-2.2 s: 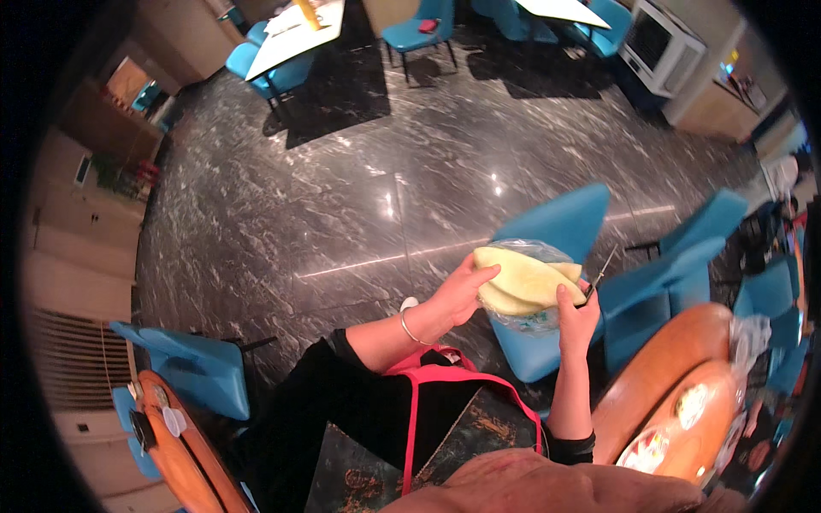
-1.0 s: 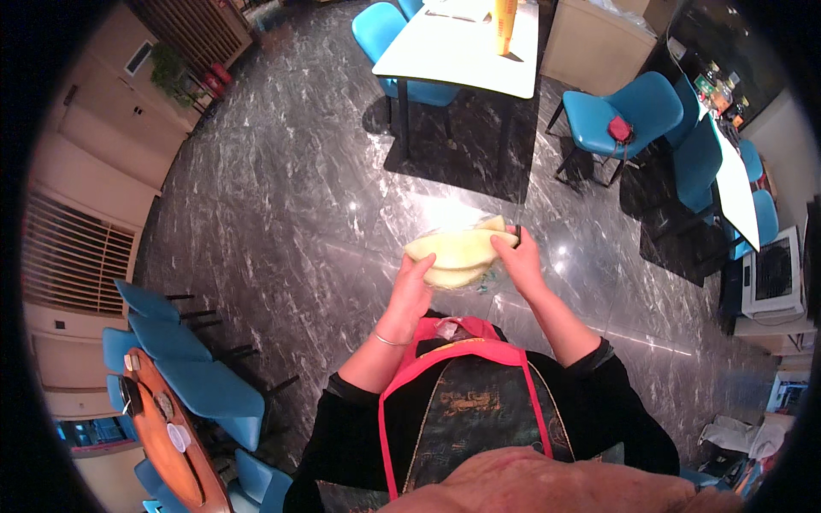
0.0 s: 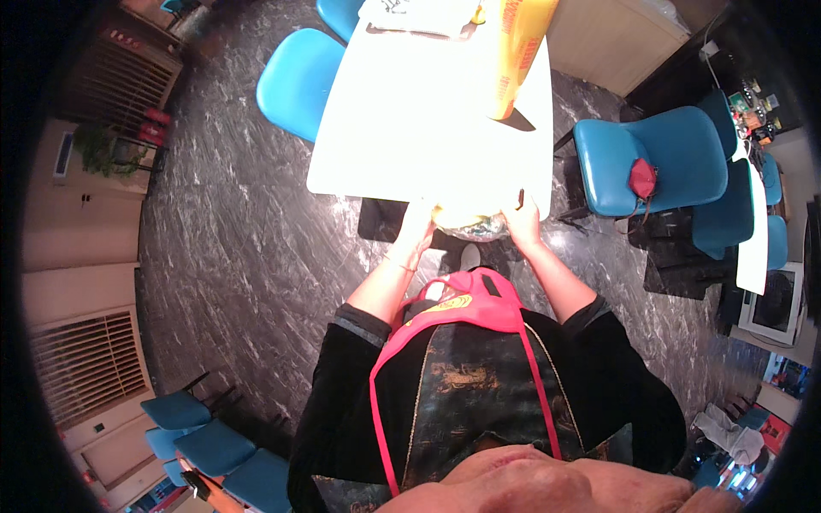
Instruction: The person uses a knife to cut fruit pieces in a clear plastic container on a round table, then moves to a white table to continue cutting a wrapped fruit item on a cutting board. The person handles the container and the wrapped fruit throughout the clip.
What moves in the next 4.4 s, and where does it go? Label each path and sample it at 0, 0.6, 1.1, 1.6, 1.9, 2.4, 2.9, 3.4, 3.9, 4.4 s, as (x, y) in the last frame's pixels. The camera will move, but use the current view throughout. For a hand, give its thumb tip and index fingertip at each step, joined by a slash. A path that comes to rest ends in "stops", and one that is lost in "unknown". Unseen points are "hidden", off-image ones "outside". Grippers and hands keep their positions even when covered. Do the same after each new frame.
small black-handled knife: (521, 195) (530, 171) (517, 176) (527, 163) (528, 162) (496, 185) (495, 178) (490, 184) (484, 189) (479, 195)
pale yellow melon wedge: (467, 200) (473, 173) (466, 173) (462, 168) (452, 163) (462, 169) (462, 172) (462, 177) (461, 179) (458, 184)
clear plastic-wrapped container: (471, 214) (476, 177) (469, 176) (478, 162) stops
left hand: (436, 193)/(439, 183) (424, 170)/(419, 164) (431, 163)/(423, 156) (437, 159)/(438, 154) (448, 169)/(450, 163) (454, 187)/(458, 181) (460, 194)/(461, 189) (466, 194)/(466, 194) stops
right hand: (503, 201)/(511, 193) (519, 176)/(526, 171) (505, 180)/(507, 182) (512, 169)/(513, 176) (518, 166)/(519, 164) (497, 183)/(496, 193) (497, 183)/(498, 193) (492, 193)/(494, 206) (480, 192)/(483, 205) (479, 212)/(480, 210)

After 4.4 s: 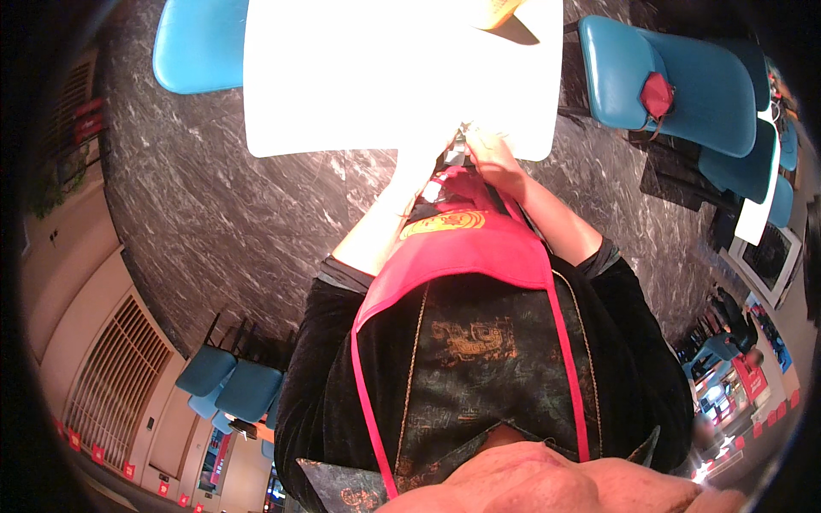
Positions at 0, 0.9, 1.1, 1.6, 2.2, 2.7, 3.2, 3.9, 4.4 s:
small black-handled knife: (464, 131) (454, 146) (454, 152) (547, 106) (491, 139) (478, 113) (473, 134) (465, 142) (494, 136)
pale yellow melon wedge: (436, 122) (428, 127) (427, 127) (446, 126) (444, 135) (436, 150) (439, 153) (435, 140) (429, 135)
left hand: (451, 137)/(449, 131) (448, 148)/(449, 143) (447, 147)/(449, 145) (445, 93)/(451, 91) (454, 132)/(453, 123) (458, 128)/(457, 119) (454, 125)/(451, 116) (454, 117)/(451, 110) (451, 117)/(447, 111)
right hand: (466, 154)/(466, 150) (455, 144)/(454, 163) (454, 145)/(455, 161) (532, 108)/(532, 104) (492, 134)/(482, 146) (479, 109)/(479, 108) (474, 129)/(471, 137) (474, 147)/(478, 158) (506, 138)/(504, 136)

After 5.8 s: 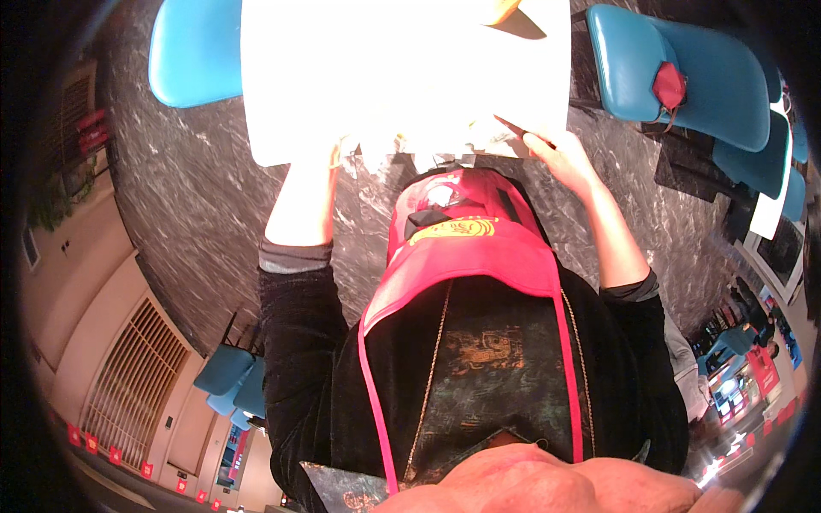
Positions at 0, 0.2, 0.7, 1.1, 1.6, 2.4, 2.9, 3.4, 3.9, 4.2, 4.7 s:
small black-handled knife: (522, 131) (520, 142) (519, 146) (507, 138) (501, 140) (552, 133) (512, 108) (527, 100) (527, 104) (515, 104) (503, 83)
pale yellow melon wedge: (375, 128) (367, 91) hidden hidden hidden hidden hidden hidden hidden hidden hidden
pale yellow melon wedge: hidden hidden hidden hidden hidden (461, 102) (461, 102) (461, 102) (461, 102) (461, 102) (453, 118)
small pale melon piece: hidden hidden hidden hidden hidden (473, 182) (528, 333) (473, 266) (438, 269) hidden hidden
left hand: (379, 69)/(373, 64) (381, 61)/(375, 57) (387, 62)/(380, 59) (420, 105)/(416, 98) (438, 109)/(434, 102) (444, 169)/(447, 158) (483, 331)/(465, 326) (340, 280)/(431, 221) (393, 267)/(439, 280) (444, 184)/(480, 144) (407, 152)/(395, 128)
right hand: (526, 139)/(523, 134) (525, 148)/(523, 150) (526, 154)/(525, 156) (515, 147)/(512, 152) (511, 147)/(514, 157) (561, 146)/(551, 150) (515, 121)/(512, 119) (516, 109)/(517, 112) (517, 113)/(518, 115) (505, 113)/(505, 116) (503, 91)/(509, 81)

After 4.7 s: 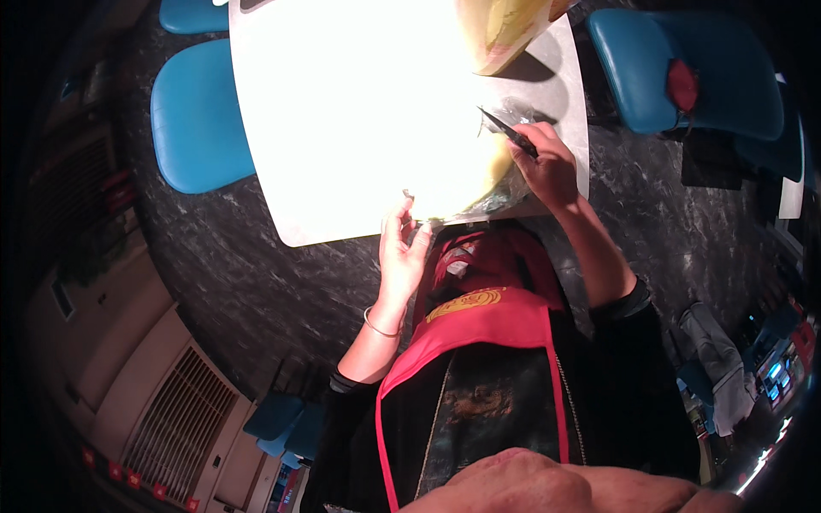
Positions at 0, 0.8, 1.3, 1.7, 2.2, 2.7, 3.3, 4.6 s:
small black-handled knife: (512, 135) (558, 141) (530, 144) (517, 156) (510, 170) (504, 183) (499, 206) (510, 236)
pale yellow melon wedge: (467, 182) (486, 198) (458, 189) (461, 197) (467, 197) (468, 192) (472, 192) (458, 193)
left hand: (425, 225)/(411, 200) (418, 213)/(436, 196) (398, 206)/(435, 188) (411, 213)/(439, 197) (441, 224)/(450, 204) (463, 228)/(447, 190) (469, 216)/(451, 184) (471, 210)/(465, 198)
right hand: (514, 144)/(518, 131) (540, 155)/(545, 160) (542, 159)/(542, 156) (526, 165)/(533, 167) (518, 180)/(525, 182) (509, 189)/(518, 193) (501, 209)/(508, 211) (512, 228)/(517, 253)

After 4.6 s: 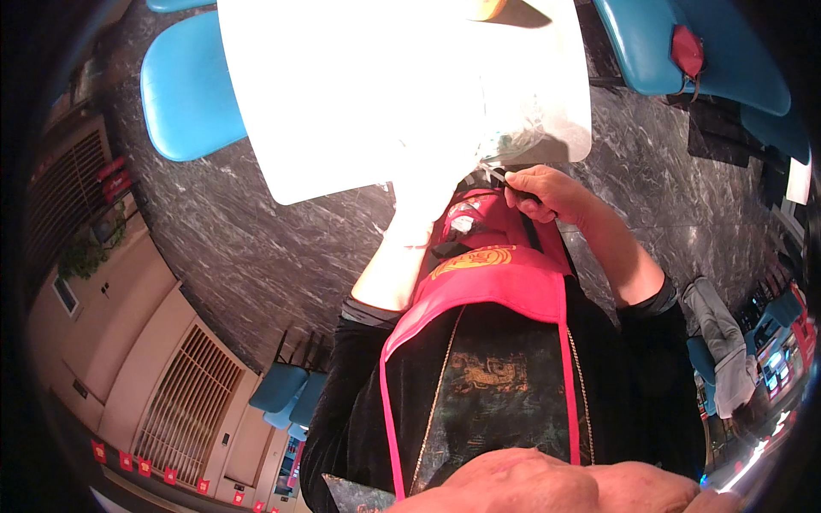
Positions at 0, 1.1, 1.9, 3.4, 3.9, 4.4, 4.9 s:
small black-handled knife: (507, 182) (519, 91) (521, 131) (484, 163) (535, 151) (529, 139) (512, 144)
pale yellow melon wedge: (452, 139) (487, 135) (481, 128) (463, 133) (465, 125) stops
left hand: (466, 155)/(459, 143) (411, 139)/(446, 129) (436, 152)/(434, 142) (463, 165)/(466, 155) (450, 147)/(440, 138) (456, 148)/(439, 132) (454, 144)/(438, 130)
right hand: (509, 173)/(515, 199) (533, 111)/(536, 116) (525, 140)/(529, 141) (491, 172)/(485, 171) (542, 160)/(545, 162) (540, 146)/(543, 145) (524, 148)/(530, 150)

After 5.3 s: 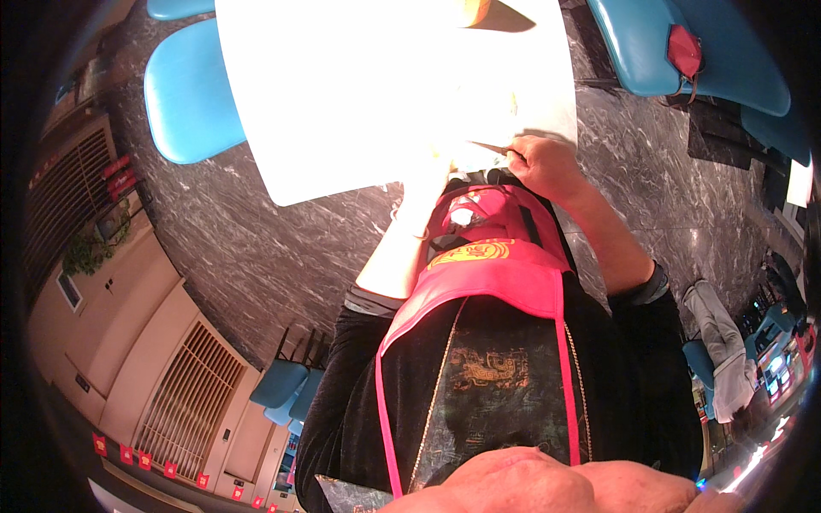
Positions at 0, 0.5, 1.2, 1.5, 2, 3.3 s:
small black-handled knife: (498, 149) (485, 168) (507, 171) (500, 171) (508, 158) (500, 151)
left hand: (446, 147)/(432, 134) (436, 144)/(422, 132) (455, 151)/(440, 144) (455, 157)/(440, 150) (449, 131)/(434, 123) (444, 145)/(434, 131)
right hand: (511, 153)/(516, 154) (496, 172)/(502, 175) (521, 180)/(521, 178) (511, 179)/(512, 178) (520, 165)/(520, 165) (505, 156)/(504, 151)

